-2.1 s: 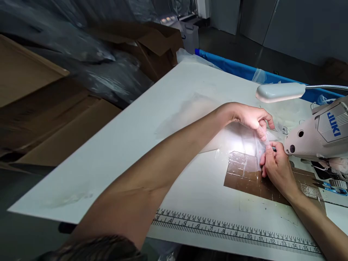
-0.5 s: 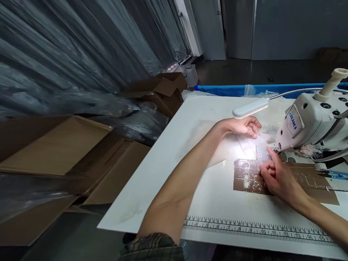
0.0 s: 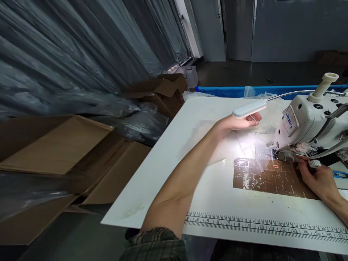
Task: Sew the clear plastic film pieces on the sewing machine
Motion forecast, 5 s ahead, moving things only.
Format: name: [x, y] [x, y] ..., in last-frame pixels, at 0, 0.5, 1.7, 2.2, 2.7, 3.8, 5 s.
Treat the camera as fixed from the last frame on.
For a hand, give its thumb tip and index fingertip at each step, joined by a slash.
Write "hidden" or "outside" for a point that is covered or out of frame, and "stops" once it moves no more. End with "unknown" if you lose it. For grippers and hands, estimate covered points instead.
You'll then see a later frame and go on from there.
clear plastic film piece: [260, 132] [256, 123] hidden hidden hidden hidden hidden
clear plastic film piece: hidden hidden [214, 145] [218, 146] [261, 183] [302, 232] [265, 174]
left hand: [257, 125]/[260, 122] [251, 120]/[254, 121] [207, 145]/[208, 138] [210, 148]/[210, 151] [270, 205]/[269, 201] [312, 218]/[297, 213] [260, 100]/[258, 95]
right hand: [298, 162]/[296, 168] [295, 164]/[289, 159] unknown

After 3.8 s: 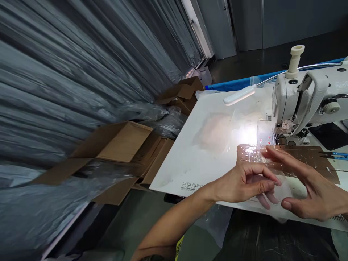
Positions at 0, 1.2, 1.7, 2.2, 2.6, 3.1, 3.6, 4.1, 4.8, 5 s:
clear plastic film piece: [275, 196] [265, 158] [265, 156] [276, 156] [274, 161] [270, 162] [268, 160] [268, 158] [260, 153] [266, 152]
left hand: [280, 183]/[278, 184] [264, 87]/[262, 83] [261, 106]/[258, 106] unknown
right hand: [277, 196]/[265, 151] [276, 152]/[272, 150] [277, 151]/[272, 151] [289, 141]/[287, 147] [283, 151]/[280, 147] [284, 149]/[279, 147] [279, 153]/[274, 149] [273, 155]/[275, 161] [273, 153]/[272, 150] [275, 153]/[271, 147]

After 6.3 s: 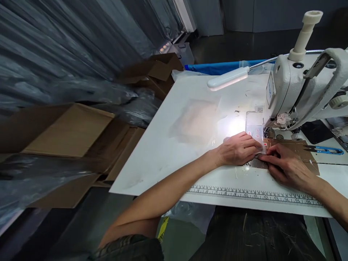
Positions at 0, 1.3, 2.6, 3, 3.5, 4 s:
left hand: [257, 151]/[256, 153] [256, 151]/[257, 153] [259, 165]/[253, 146] [259, 161]/[251, 147] [263, 149]/[258, 140] [261, 146]/[261, 132]
right hand: [270, 163]/[258, 160] [273, 150]/[261, 146] [272, 155]/[259, 154] [272, 155]/[260, 154] [271, 155]/[260, 153] [273, 151]/[262, 147]

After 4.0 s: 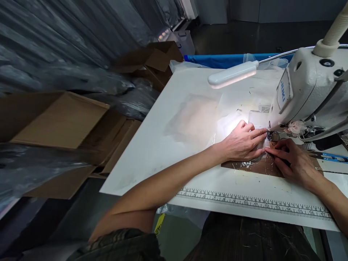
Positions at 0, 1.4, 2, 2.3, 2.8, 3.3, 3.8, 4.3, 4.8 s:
clear plastic film piece: [259, 150] [258, 152] [259, 154] [256, 157] [256, 160] [258, 161] [248, 152] [254, 149] [255, 151]
left hand: [264, 150]/[264, 135] [260, 154]/[257, 156] [267, 155]/[263, 154] [263, 145]/[262, 140] [263, 151]/[265, 148] [265, 155]/[266, 150] [259, 130]/[255, 130] [257, 162]/[253, 161] [258, 145]/[256, 148]
right hand: [277, 156]/[265, 151] [276, 156]/[264, 151] [276, 168]/[261, 165] [279, 168]/[267, 169] [265, 163]/[263, 162] [268, 161]/[266, 163] [268, 152]/[267, 153] [272, 152]/[263, 144] [274, 162]/[262, 158]

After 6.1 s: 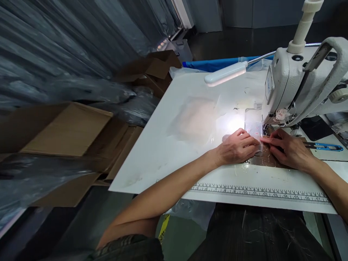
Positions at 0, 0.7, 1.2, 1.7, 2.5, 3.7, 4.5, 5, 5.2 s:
left hand: [257, 148]/[253, 151] [257, 150]/[250, 152] [258, 150]/[250, 153] [256, 151]/[250, 141] [260, 144]/[257, 134] [259, 141]/[260, 132] [260, 142]/[260, 132] [260, 141]/[259, 132] [258, 142]/[259, 136]
right hand: [270, 146]/[259, 138] [272, 145]/[261, 139] [273, 148]/[260, 145] [270, 151]/[259, 148] [271, 150]/[260, 146] [271, 148]/[261, 143] stops

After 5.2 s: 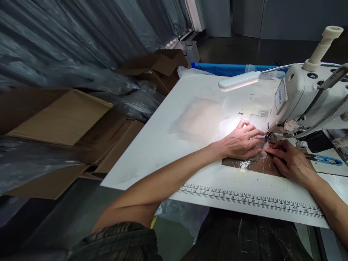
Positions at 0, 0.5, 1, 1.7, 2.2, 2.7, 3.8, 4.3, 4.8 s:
clear plastic film piece: [257, 146] [255, 149] [256, 147] [256, 145] [256, 143] [253, 137] [252, 129] [250, 125] [250, 119]
left hand: [261, 149]/[262, 144] [260, 152]/[255, 157] [260, 157]/[259, 157] [259, 160]/[257, 156] [258, 157]/[258, 152] [259, 154]/[258, 147] [260, 151]/[261, 136] [261, 146]/[260, 131] [256, 131]/[263, 123]
right hand: [274, 155]/[264, 150] [273, 155]/[265, 149] [272, 155]/[264, 149] [272, 155]/[264, 149] [270, 152]/[265, 144] [270, 153]/[265, 144] [280, 146]/[277, 147] [280, 147]/[276, 145] [279, 147]/[275, 143]

